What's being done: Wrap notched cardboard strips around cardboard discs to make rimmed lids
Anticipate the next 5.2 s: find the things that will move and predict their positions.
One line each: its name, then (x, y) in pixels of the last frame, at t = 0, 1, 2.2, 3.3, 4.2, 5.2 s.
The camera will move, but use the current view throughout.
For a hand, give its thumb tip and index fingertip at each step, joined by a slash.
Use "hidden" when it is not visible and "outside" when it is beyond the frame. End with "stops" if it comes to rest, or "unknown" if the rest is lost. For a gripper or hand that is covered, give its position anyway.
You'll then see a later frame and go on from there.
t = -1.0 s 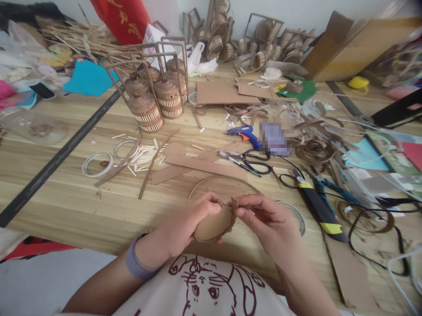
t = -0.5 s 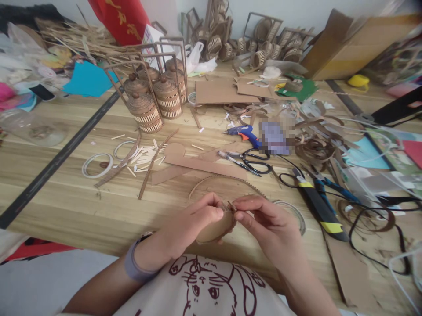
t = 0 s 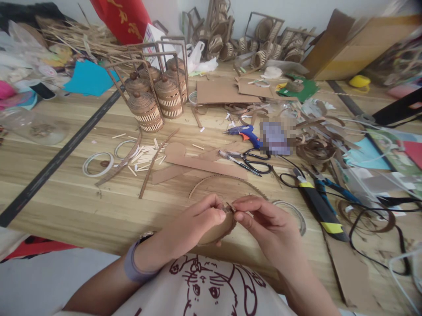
cardboard disc with notched rim: (218, 227) (215, 209) (214, 193) (208, 188) (213, 187) (215, 193)
black-handled scissors: (247, 162) (247, 162) (247, 162) (293, 192) (262, 217) (267, 218)
left hand: (223, 213)/(223, 220) (200, 168)/(212, 187) (221, 203)/(220, 174) (196, 182)/(223, 170) (214, 198)/(224, 172) (222, 209)/(226, 178)
right hand: (233, 213)/(233, 213) (237, 203)/(240, 203) (264, 180)/(260, 183) (270, 196)/(267, 177) (252, 228)/(247, 220) (252, 231)/(251, 209)

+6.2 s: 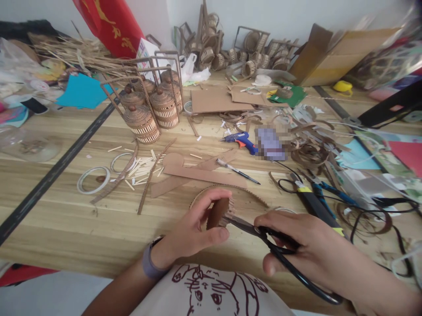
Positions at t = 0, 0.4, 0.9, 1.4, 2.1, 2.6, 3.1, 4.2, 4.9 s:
cardboard disc with notched rim: (219, 213) (219, 214) (221, 209) (227, 226) (231, 234) (229, 227) (226, 233) (227, 245) (227, 242)
black-handled scissors: (277, 244) (275, 245) (302, 209) (285, 204) stops
left hand: (229, 236)/(231, 195) (229, 238)/(230, 195) (222, 231)/(229, 195) (225, 218)/(233, 214) (225, 224)/(231, 221) (226, 223)/(234, 222) (229, 226)/(231, 227) (235, 228)/(244, 227) (225, 217)/(245, 240)
right hand: (252, 259)/(261, 245) (253, 252)/(257, 244) (274, 208)/(280, 196) (265, 216)/(261, 199) (235, 223)/(232, 222) (242, 218)/(237, 215) (239, 220)/(237, 216) (242, 232)/(236, 233) (243, 241)/(242, 220)

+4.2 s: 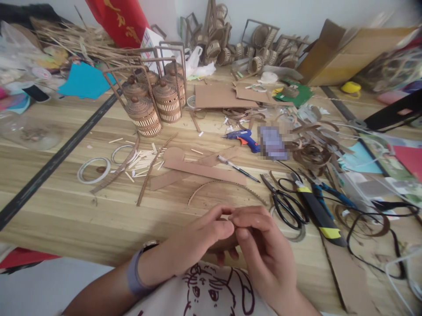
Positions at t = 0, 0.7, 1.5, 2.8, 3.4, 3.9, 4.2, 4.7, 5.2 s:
cardboard disc with notched rim: (224, 239) (225, 236) (226, 240) (223, 240) (221, 241) (220, 214) (226, 212) (223, 222) (221, 224)
left hand: (233, 223)/(242, 222) (224, 211)/(243, 235) (227, 218)/(229, 223) (221, 219)/(217, 227) (219, 227)/(218, 233) (220, 228)/(232, 224) (246, 279)/(232, 219) (241, 252)/(227, 192) (224, 216)/(221, 192)
right hand: (240, 227)/(234, 227) (240, 235)/(240, 215) (238, 222)/(232, 218) (246, 222)/(234, 214) (228, 227)/(223, 227) (248, 223)/(235, 223) (254, 222)/(241, 226) (248, 218)/(238, 220) (245, 219)/(240, 218)

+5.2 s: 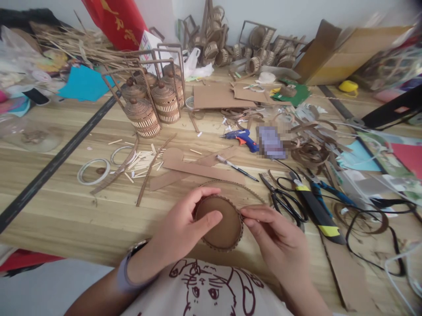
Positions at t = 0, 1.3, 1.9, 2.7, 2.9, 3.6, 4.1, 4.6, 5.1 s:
cardboard disc with notched rim: (219, 223) (222, 220) (217, 239) (217, 247) (216, 247) (214, 248) stops
left hand: (222, 214)/(220, 191) (214, 211)/(206, 198) (225, 207)/(240, 230) (222, 224)/(245, 248) (221, 224)/(245, 249) (218, 227)/(240, 231) (222, 233)/(233, 239) (228, 251)/(230, 237) (241, 283)/(243, 237)
right hand: (243, 217)/(238, 217) (251, 213)/(241, 208) (235, 219)/(227, 218) (234, 223)/(227, 223) (234, 223)/(227, 225) (240, 218)/(241, 226) (239, 222)/(240, 229) (230, 229)/(225, 232) (230, 230)/(221, 236)

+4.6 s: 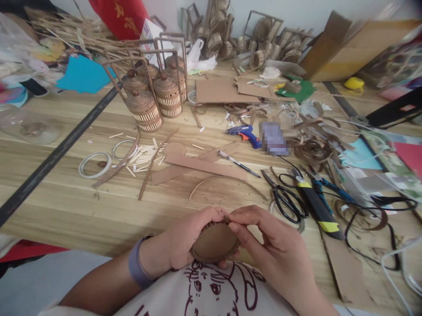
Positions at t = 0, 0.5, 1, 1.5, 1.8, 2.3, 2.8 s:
cardboard disc with notched rim: (215, 241) (217, 243) (215, 245) (217, 243) (217, 245) (217, 241) (226, 220)
left hand: (232, 244)/(233, 231) (246, 274)/(247, 230) (243, 277)/(240, 233) (225, 211)/(241, 231) (227, 204)/(246, 227) (228, 202)/(248, 229) (229, 207)/(234, 209)
right hand: (234, 222)/(229, 225) (234, 224)/(226, 230) (232, 226)/(222, 232) (232, 225)/(229, 233) (228, 226)/(231, 237) (226, 223)/(232, 234) (233, 203)/(233, 206)

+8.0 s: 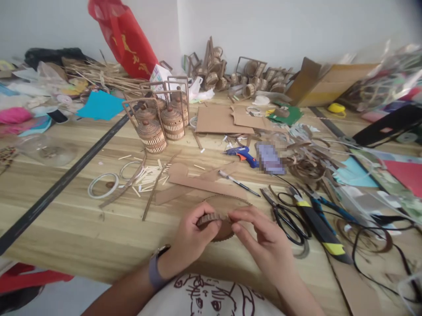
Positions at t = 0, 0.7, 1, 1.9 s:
cardboard disc with notched rim: (217, 226) (219, 234) (220, 234) (226, 230)
left hand: (216, 221)/(215, 225) (221, 232)/(219, 235) (224, 234)/(219, 239) (221, 214)/(230, 218)
right hand: (233, 224)/(227, 219) (230, 229)/(226, 225) (230, 231)/(226, 230) (236, 212)/(231, 208)

